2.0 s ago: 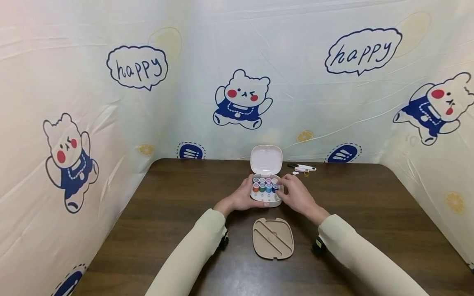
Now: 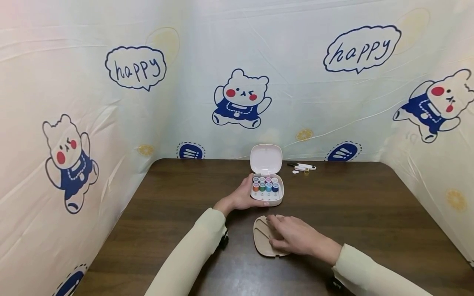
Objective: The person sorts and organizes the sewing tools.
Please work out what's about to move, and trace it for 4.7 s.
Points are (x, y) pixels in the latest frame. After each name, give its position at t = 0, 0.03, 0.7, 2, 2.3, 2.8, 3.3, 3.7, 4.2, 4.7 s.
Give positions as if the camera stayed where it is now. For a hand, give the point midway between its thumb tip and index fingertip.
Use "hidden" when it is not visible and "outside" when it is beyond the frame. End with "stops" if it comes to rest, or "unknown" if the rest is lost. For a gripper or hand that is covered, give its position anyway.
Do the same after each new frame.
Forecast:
beige divider tray: (273, 236) (273, 236) (284, 224) (282, 193) (277, 190) (269, 186) stops
right hand: (262, 232) (263, 232) (275, 221) (276, 194) (272, 188) (263, 185) (258, 187) (258, 188) (260, 187) (282, 173)

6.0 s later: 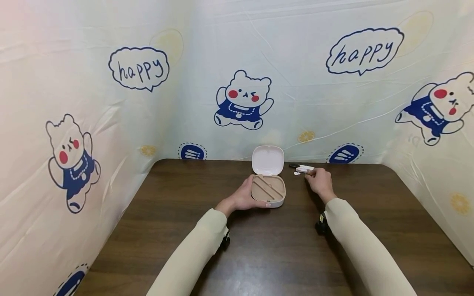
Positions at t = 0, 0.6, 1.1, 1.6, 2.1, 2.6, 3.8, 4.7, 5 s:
small gold thimble ring: (307, 175) (304, 177) (295, 178) (284, 178) (276, 179) (274, 180) stops
small white needle threader: (297, 173) (297, 173) (297, 173) (297, 173) (297, 173) (297, 173) (297, 173) (296, 175) (292, 185)
right hand: (301, 176) (299, 179) (290, 178) (279, 178) (269, 182) (268, 181) (290, 176) (288, 182) (284, 183)

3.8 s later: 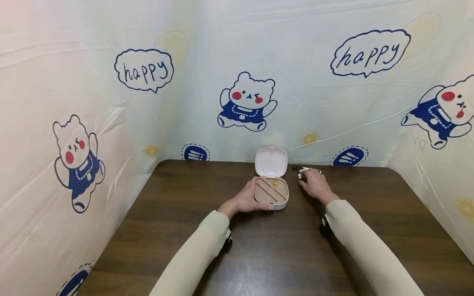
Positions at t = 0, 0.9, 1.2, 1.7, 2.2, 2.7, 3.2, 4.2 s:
small white needle threader: (300, 176) (299, 177) (296, 187) (292, 184) (284, 184) stops
right hand: (294, 178) (291, 184) (287, 185) (285, 180) (278, 183) (277, 183) (286, 182) (302, 175)

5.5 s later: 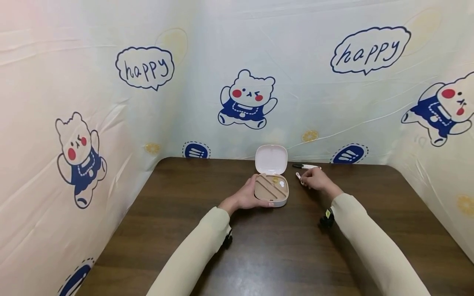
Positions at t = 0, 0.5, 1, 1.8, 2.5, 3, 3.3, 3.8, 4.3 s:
short white tube-shaped sewing tool: (300, 178) (295, 188) (294, 197) (279, 190) (263, 189) stops
right hand: (295, 180) (289, 189) (287, 198) (272, 194) (257, 192) (259, 195) (263, 193) (285, 182) (300, 171)

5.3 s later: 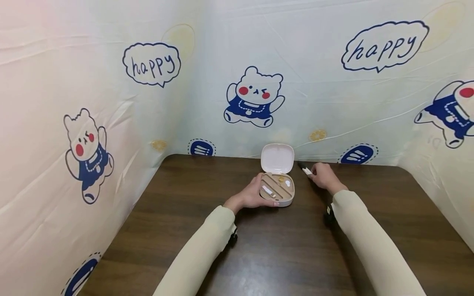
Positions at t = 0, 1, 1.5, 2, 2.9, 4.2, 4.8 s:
white thread snips with black tip: (307, 171) (304, 187) (301, 198) (292, 187) (278, 185) (280, 189) (280, 189)
left hand: (266, 189) (266, 189) (266, 189) (266, 189) (266, 189) (259, 161) (259, 163)
right hand: (305, 175) (297, 188) (297, 202) (286, 193) (276, 191) (287, 161) (286, 164)

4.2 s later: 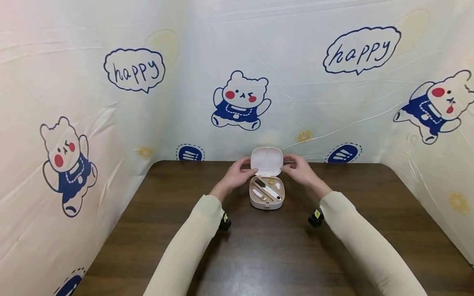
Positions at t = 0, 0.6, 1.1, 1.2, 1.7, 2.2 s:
left hand: (248, 164) (248, 166) (253, 178) (253, 180) (252, 186) (252, 186)
right hand: (275, 162) (275, 166) (270, 181) (269, 183) (268, 190) (268, 190)

